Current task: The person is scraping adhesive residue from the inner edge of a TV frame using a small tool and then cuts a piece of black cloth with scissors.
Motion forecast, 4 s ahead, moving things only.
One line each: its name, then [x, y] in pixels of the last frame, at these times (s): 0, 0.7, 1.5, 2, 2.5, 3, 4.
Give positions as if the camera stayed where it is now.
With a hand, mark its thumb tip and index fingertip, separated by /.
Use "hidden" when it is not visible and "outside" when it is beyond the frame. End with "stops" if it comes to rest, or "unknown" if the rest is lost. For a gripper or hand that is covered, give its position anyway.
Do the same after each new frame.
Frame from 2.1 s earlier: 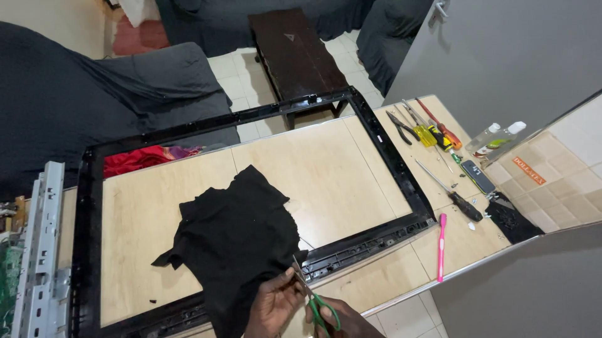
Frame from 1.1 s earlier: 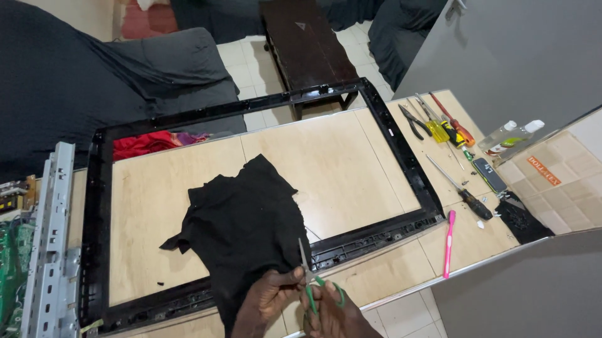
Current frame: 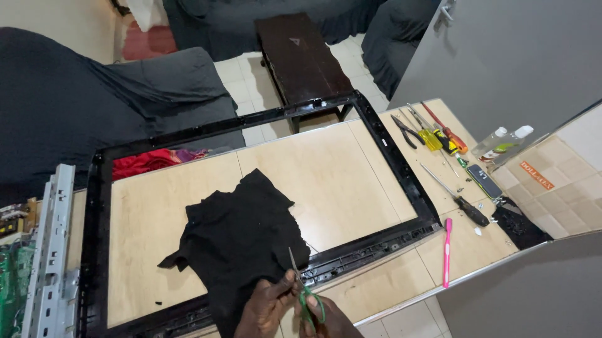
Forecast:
green-handled scissors: [304, 290] [306, 294] [302, 289] [312, 307] [315, 307] [315, 316] [308, 305]
left hand: [292, 273]/[295, 285] [300, 285]/[295, 312] [282, 269]/[276, 278] [273, 269]/[276, 259] [277, 275]/[263, 282] [279, 276]/[269, 291] [282, 280]/[307, 282]
right hand: [309, 290]/[300, 312] [315, 288]/[300, 314] [311, 290]/[297, 309] [314, 304]/[307, 323] [319, 318]/outside [319, 328]/outside [310, 314]/[305, 332]

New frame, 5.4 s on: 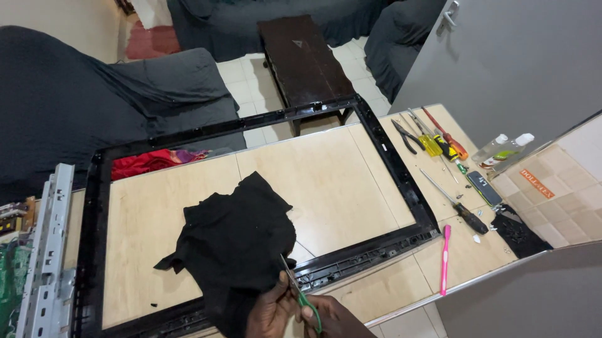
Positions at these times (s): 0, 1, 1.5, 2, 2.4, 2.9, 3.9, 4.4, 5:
green-handled scissors: [300, 295] [301, 292] [300, 298] [336, 308] [353, 242] [328, 241] [328, 252] stops
left hand: [285, 276]/[290, 270] [295, 289]/[293, 283] [291, 295]/[284, 287] [285, 297]/[286, 293] [247, 280]/[256, 292] [264, 281]/[271, 283] [270, 274]/[279, 287] [253, 279]/[246, 285] [247, 248]/[259, 246]
right hand: [303, 299]/[299, 321] [306, 290]/[308, 311] [300, 305]/[302, 316] [349, 324]/[351, 310] [351, 260]/[369, 261] [348, 254]/[343, 256] [294, 277]/[289, 271] [292, 259]/[289, 261] [270, 233]/[267, 235]

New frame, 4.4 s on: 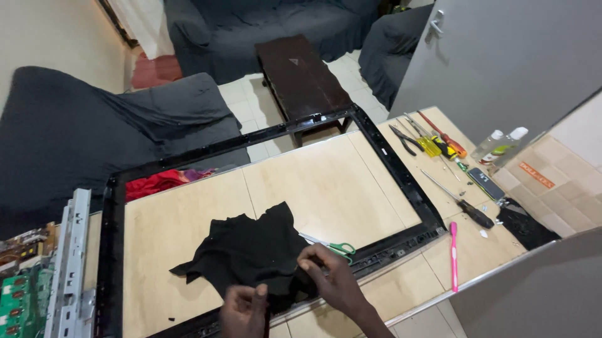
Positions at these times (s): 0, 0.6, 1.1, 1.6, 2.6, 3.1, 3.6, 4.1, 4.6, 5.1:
left hand: [266, 287]/[260, 294] [258, 254]/[270, 253] [279, 263]/[278, 257] [271, 248]/[274, 259] [278, 239]/[278, 237] [259, 230]/[268, 232] [239, 199]/[243, 208] [277, 227]/[279, 235] [298, 270]/[284, 262] [282, 253]/[281, 248]
right hand: [302, 262]/[300, 265] [280, 238]/[276, 241] [286, 251]/[287, 250] [292, 245]/[295, 257] [277, 252]/[272, 247] [274, 243]/[287, 253] [283, 255]/[296, 268] [315, 209]/[327, 224] [345, 252]/[340, 248] [352, 255]/[344, 243]

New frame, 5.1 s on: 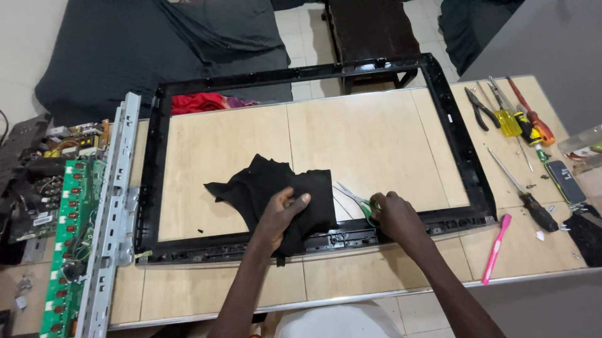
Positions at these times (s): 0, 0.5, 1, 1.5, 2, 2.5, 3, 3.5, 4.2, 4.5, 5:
large black cloth: [277, 197] [267, 195] [275, 171] [236, 200] [215, 216] [212, 212] [217, 196] [216, 198] [230, 195] [224, 196] [225, 194]
green-handled scissors: [363, 204] [373, 192] [347, 203] [269, 239] [259, 232] [271, 245] [288, 237] [293, 238] [308, 232] [306, 234] [303, 231]
left hand: [311, 196]/[310, 191] [301, 183]/[300, 184] [265, 129]/[268, 127] [215, 219]/[188, 199] [212, 238]/[186, 213] [218, 221]/[218, 182] [280, 230]/[275, 214] [266, 211]/[273, 212] [295, 226]/[293, 220] [290, 234]/[292, 227] [286, 229]/[291, 222]
right hand: [380, 217]/[374, 203] [378, 211]/[380, 195] [355, 229]/[323, 219] [275, 264]/[260, 253] [270, 250]/[250, 252] [278, 265]/[272, 270] [296, 258]/[286, 265] [305, 260]/[295, 269] [325, 254]/[311, 262] [324, 252]/[306, 265] [311, 255]/[308, 263]

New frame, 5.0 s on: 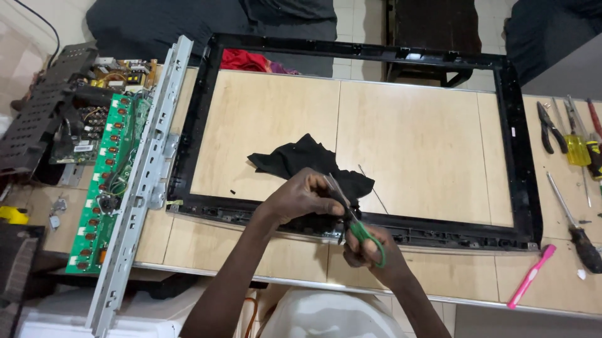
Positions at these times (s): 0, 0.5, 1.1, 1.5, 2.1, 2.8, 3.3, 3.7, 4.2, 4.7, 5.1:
large black cloth: [309, 167] [310, 167] [307, 173] [302, 173] [76, 178] outside outside stops
green-handled scissors: [354, 220] [356, 215] [361, 177] [364, 147] [344, 172] [318, 174] [238, 220] [183, 232] [307, 229] [497, 222] outside
small black cloth piece: hidden hidden hidden hidden hidden hidden [196, 273] [259, 264] [341, 253] [429, 240] [415, 242]
left hand: [344, 214]/[346, 208] [353, 218]/[349, 220] [300, 181]/[312, 174] [293, 192]/[290, 176] [83, 207]/[76, 182] outside [173, 262]/[185, 243] [179, 225]/[183, 241] [308, 224]/[301, 239] [438, 227]/[437, 226] [411, 228]/[413, 228]
right hand: [364, 246]/[353, 252] [369, 233]/[354, 240] [345, 186]/[346, 176] [322, 169]/[333, 156] [321, 187]/[328, 177] [317, 189]/[326, 175] [254, 230]/[252, 219] [254, 249]/[243, 249] [323, 249]/[322, 241] [510, 229]/[504, 224] outside

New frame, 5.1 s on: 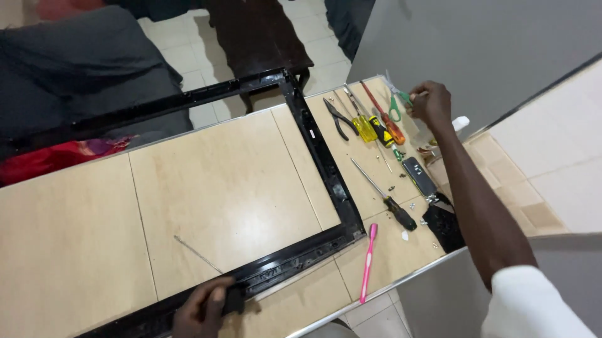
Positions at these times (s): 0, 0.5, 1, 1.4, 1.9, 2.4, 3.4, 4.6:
green-handled scissors: [397, 96] [388, 103] [382, 115] stops
small black cloth piece: [232, 300] [215, 334] [214, 321] [224, 312] [312, 285] [373, 284] [294, 266] [350, 239]
left hand: [220, 290]/[231, 283] [205, 308]/[217, 302] [202, 316]/[212, 305] [220, 325]/[213, 320] outside [177, 319]/[177, 316] [275, 285]/[273, 264] [276, 287]/[271, 267]
right hand: [411, 96]/[408, 98] [402, 105]/[400, 101] [341, 163]/[331, 160] [245, 314]/[248, 306] [321, 278]/[327, 278] [383, 291]/[389, 282] [302, 262]/[293, 258] [348, 244]/[344, 238]

